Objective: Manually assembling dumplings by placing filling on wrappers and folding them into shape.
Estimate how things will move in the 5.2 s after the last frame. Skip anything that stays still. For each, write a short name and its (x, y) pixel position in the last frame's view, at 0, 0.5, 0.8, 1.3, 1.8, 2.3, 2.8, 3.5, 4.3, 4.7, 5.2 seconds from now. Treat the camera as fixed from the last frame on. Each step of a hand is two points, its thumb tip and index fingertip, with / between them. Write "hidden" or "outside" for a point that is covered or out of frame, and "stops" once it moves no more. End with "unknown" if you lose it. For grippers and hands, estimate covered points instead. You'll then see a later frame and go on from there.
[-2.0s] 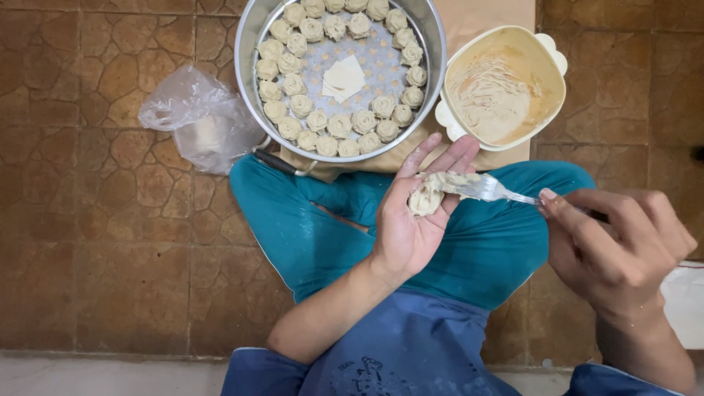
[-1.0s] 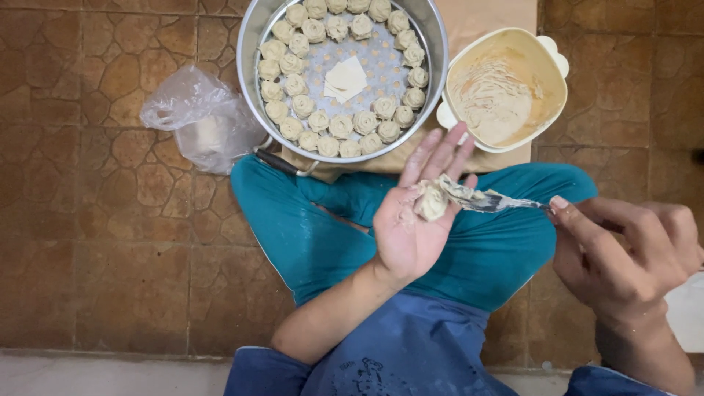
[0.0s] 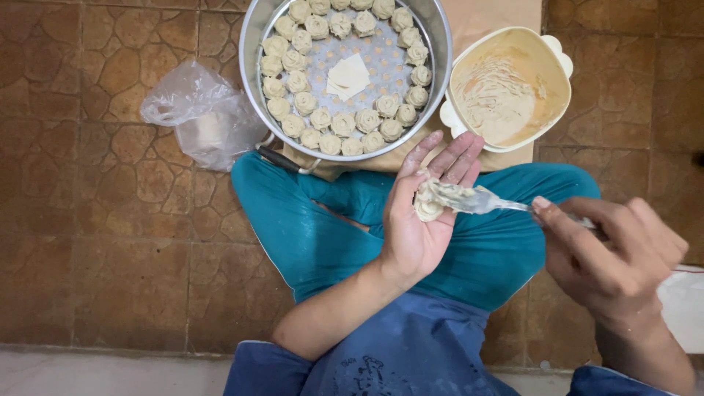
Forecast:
metal fork: (506, 204) (513, 202) (504, 204) (517, 205) (518, 207) (517, 215) (516, 209) (525, 213) (527, 215) (527, 214) (536, 219)
rose-shaped dumpling: (428, 202) (432, 198) (427, 200) (426, 202) (428, 202) (425, 202) (431, 199) (427, 201) (434, 206) (444, 205) (441, 206)
left hand: (427, 170)/(442, 136) (421, 178)/(453, 138) (426, 167)/(454, 139) (424, 173)/(456, 133) (429, 165)/(467, 141) (425, 170)/(457, 129) (431, 167)/(467, 142) (417, 171)/(448, 141) (434, 177)/(467, 144) (438, 180)/(486, 146) (443, 180)/(477, 144)
right hand: (542, 200)/(538, 210) (550, 197)/(547, 207) (541, 198)/(535, 210) (556, 200)/(552, 215) (559, 208)/(547, 213) (559, 218)/(548, 219) (552, 211)/(541, 215) (568, 219)/(562, 223) (580, 226)/(561, 224) (578, 220)/(561, 222) (592, 228)/(573, 230)

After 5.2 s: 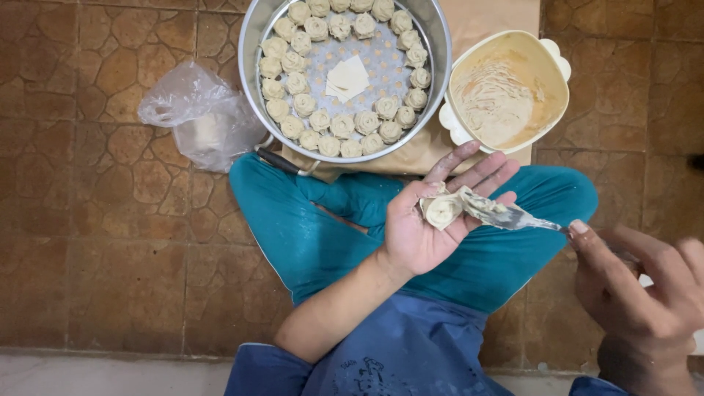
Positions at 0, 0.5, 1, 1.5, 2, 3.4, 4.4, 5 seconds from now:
metal fork: (535, 222) (534, 226) (542, 235) (580, 145) (529, 133) (526, 126) (533, 190) (514, 178)
rose-shaped dumpling: (440, 209) (435, 207) (430, 200) (401, 193) (398, 185) (407, 183) (438, 197) (438, 210)
left hand: (442, 183)/(476, 147) (442, 174)/(467, 144) (418, 161)/(460, 139) (382, 155)/(428, 133) (383, 151)/(421, 134) (393, 148)/(430, 131) (419, 146)/(483, 151) (421, 156)/(491, 165)
right hand: (590, 231)/(571, 233) (589, 238)/(572, 236) (595, 240)/(585, 245) (617, 158)/(615, 165) (559, 126)/(567, 138) (549, 121)/(547, 124) (562, 181)/(563, 182) (540, 169)/(559, 179)

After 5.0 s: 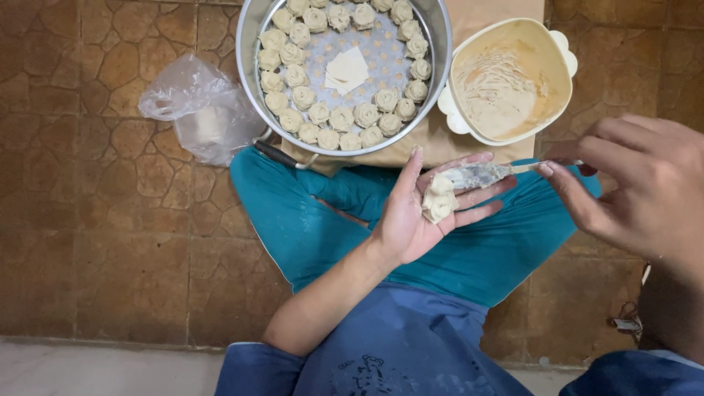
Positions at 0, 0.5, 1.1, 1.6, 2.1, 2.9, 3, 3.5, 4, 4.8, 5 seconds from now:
metal fork: (515, 169) (516, 181) (506, 193) (518, 205) (512, 204) (516, 209) (518, 209) (517, 208) (515, 209) (516, 214) (509, 210)
rose-shaped dumpling: (438, 202) (436, 201) (428, 196) (425, 196) (423, 197) (417, 198) (419, 202) (418, 201) (421, 205) (425, 206) (422, 200)
left hand: (420, 148)/(492, 157) (421, 149)/(484, 147) (406, 147)/(466, 132) (417, 155)/(456, 127) (415, 155)/(456, 127) (412, 157)/(450, 124) (417, 163)/(453, 128) (419, 172)/(451, 132) (403, 180)/(454, 130) (412, 174)/(450, 130) (424, 164)/(455, 131)
right hand: (541, 160)/(560, 171) (551, 182)/(556, 172) (572, 227)/(547, 201) (585, 241)/(563, 212) (573, 213)/(548, 209) (555, 199)/(551, 215) (562, 198)/(552, 209) (556, 204)/(549, 208) (548, 201)/(546, 211) (549, 210)/(550, 222) (542, 209)/(537, 221)

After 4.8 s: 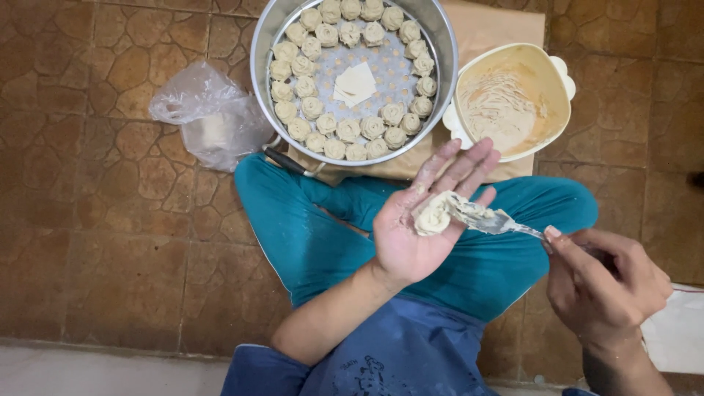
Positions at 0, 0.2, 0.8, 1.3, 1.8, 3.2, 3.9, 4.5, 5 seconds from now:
metal fork: (519, 228) (513, 224) (523, 232) (525, 229) (524, 239) (529, 237) (539, 239) (535, 252) (533, 247)
left hand: (421, 185)/(459, 145) (431, 176)/(462, 145) (423, 184)/(463, 146) (435, 182)/(470, 154) (425, 177)/(459, 146) (439, 178)/(471, 157) (439, 182)/(466, 155) (435, 182)/(452, 151) (422, 195)/(457, 152)
right hand: (551, 226)/(552, 237) (545, 224)/(539, 235) (563, 237)/(555, 244) (564, 230)/(557, 240) (570, 243)/(555, 253) (580, 244)/(560, 248) (593, 239)/(579, 251) (575, 254)/(571, 265) (575, 247)/(569, 258)

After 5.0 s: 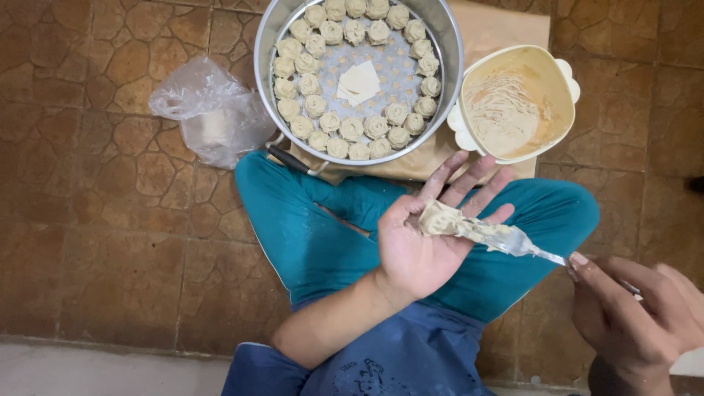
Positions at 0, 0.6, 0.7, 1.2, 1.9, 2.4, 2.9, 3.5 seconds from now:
metal fork: (537, 251) (537, 247) (531, 246) (522, 252) (532, 250) (559, 228) (549, 141) (520, 141)
rose-shaped dumpling: (439, 220) (439, 209) (438, 209) (434, 207) (435, 208) (433, 207) (410, 193) (412, 187)
left hand: (428, 197)/(463, 154) (432, 179)/(459, 164) (421, 172)/(458, 163) (417, 171)/(453, 159) (399, 166)/(447, 150) (404, 165)/(453, 148) (385, 154)/(428, 138) (390, 150)/(428, 137)
right hand: (580, 251)/(573, 263) (584, 251)/(574, 263) (580, 253)/(563, 261) (572, 260)/(553, 267) (579, 267)/(586, 265) (607, 242)/(614, 250) (591, 147)/(589, 163) (542, 137)/(550, 143)

